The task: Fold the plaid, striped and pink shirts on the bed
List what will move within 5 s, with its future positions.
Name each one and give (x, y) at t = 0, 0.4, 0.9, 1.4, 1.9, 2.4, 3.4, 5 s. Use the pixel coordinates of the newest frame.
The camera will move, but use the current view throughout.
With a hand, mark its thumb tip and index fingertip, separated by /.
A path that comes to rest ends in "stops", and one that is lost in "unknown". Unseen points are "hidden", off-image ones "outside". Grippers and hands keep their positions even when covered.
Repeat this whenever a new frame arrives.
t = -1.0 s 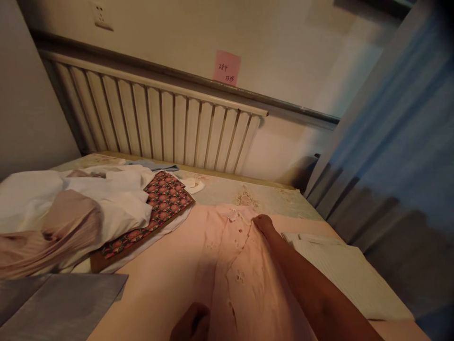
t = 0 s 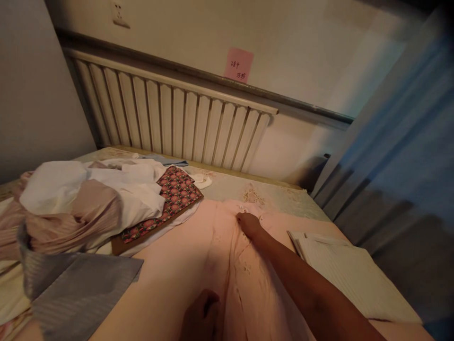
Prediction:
pink shirt: (252, 279) (251, 282) (245, 277) (240, 287) (240, 287) (241, 297) (252, 335) outside
left hand: (217, 302)/(220, 309) (217, 303)/(220, 306) (218, 306)/(222, 308) (216, 311)/(219, 308) outside outside outside unknown
right hand: (240, 220)/(238, 221) (255, 232)/(249, 228) (241, 269)/(239, 249) (258, 305)/(254, 275) outside outside unknown

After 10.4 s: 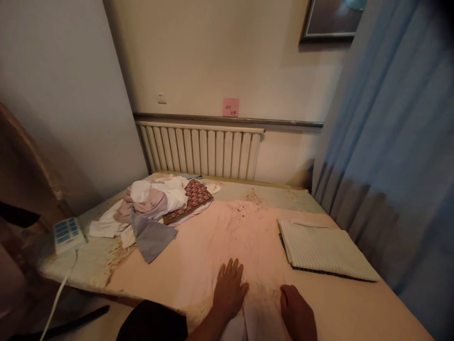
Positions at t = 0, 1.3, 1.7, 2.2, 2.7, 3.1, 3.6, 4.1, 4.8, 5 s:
left hand: (247, 283)/(244, 265) (246, 284)/(243, 266) (246, 284)/(243, 266) (246, 284)/(243, 266) (246, 283)/(244, 266) (246, 282)/(244, 265) (246, 282)/(244, 265) (216, 290)/(217, 280) (196, 317)/(190, 313) (203, 324)/(198, 320)
right hand: (284, 293)/(281, 293) (284, 293)/(281, 292) (284, 293)/(282, 292) (285, 293)/(282, 292) (286, 292)/(282, 291) (276, 295)/(270, 278) (255, 319)/(251, 291) outside/(282, 329) outside/(291, 311) outside/(287, 318)

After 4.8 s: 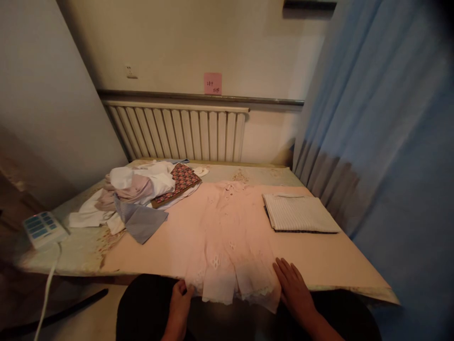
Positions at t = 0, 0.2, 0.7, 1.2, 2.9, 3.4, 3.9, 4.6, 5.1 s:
pink shirt: (231, 239) (232, 240) (231, 245) (232, 250) (234, 232) (233, 237) stops
left hand: (192, 282)/(187, 280) (199, 286)/(195, 283) (202, 294)/(201, 290) (195, 298)/(202, 294) (202, 262)/(206, 263) (202, 249)/(202, 250) (201, 230)/(201, 230) (200, 229)/(201, 231) (198, 228)/(200, 231)
right hand: (285, 283)/(273, 263) (284, 289)/(269, 268) (274, 297)/(263, 283) (279, 302)/(270, 284) (275, 258)/(269, 248) (270, 250)/(267, 247) (262, 237)/(261, 233) (266, 231)/(266, 235) (266, 227)/(264, 231)

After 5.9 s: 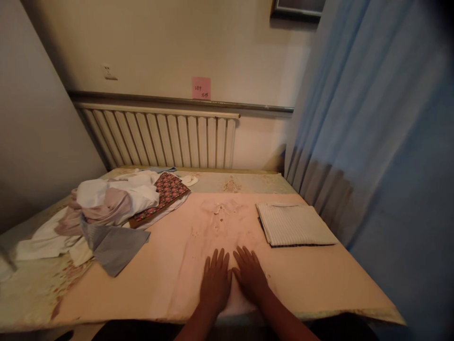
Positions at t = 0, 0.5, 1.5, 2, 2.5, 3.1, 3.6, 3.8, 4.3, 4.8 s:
left hand: (228, 272)/(229, 255) (206, 273)/(203, 256) (202, 274)/(200, 257) unknown
right hand: (235, 268)/(233, 253) (246, 271)/(245, 255) (243, 289)/(243, 269) (242, 273)/(245, 256) (243, 272)/(245, 258) (244, 271)/(246, 259) stops

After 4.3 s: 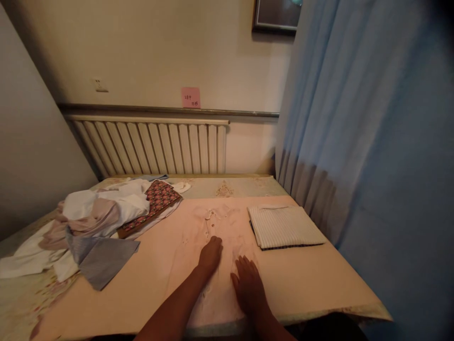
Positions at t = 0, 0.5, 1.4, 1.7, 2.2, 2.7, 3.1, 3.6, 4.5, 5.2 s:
left hand: (220, 246)/(222, 246) (223, 244)/(225, 247) (220, 243)/(222, 242) (235, 261)/(239, 254) (229, 266)/(231, 250) (196, 277)/(197, 260) (190, 279)/(191, 263) stops

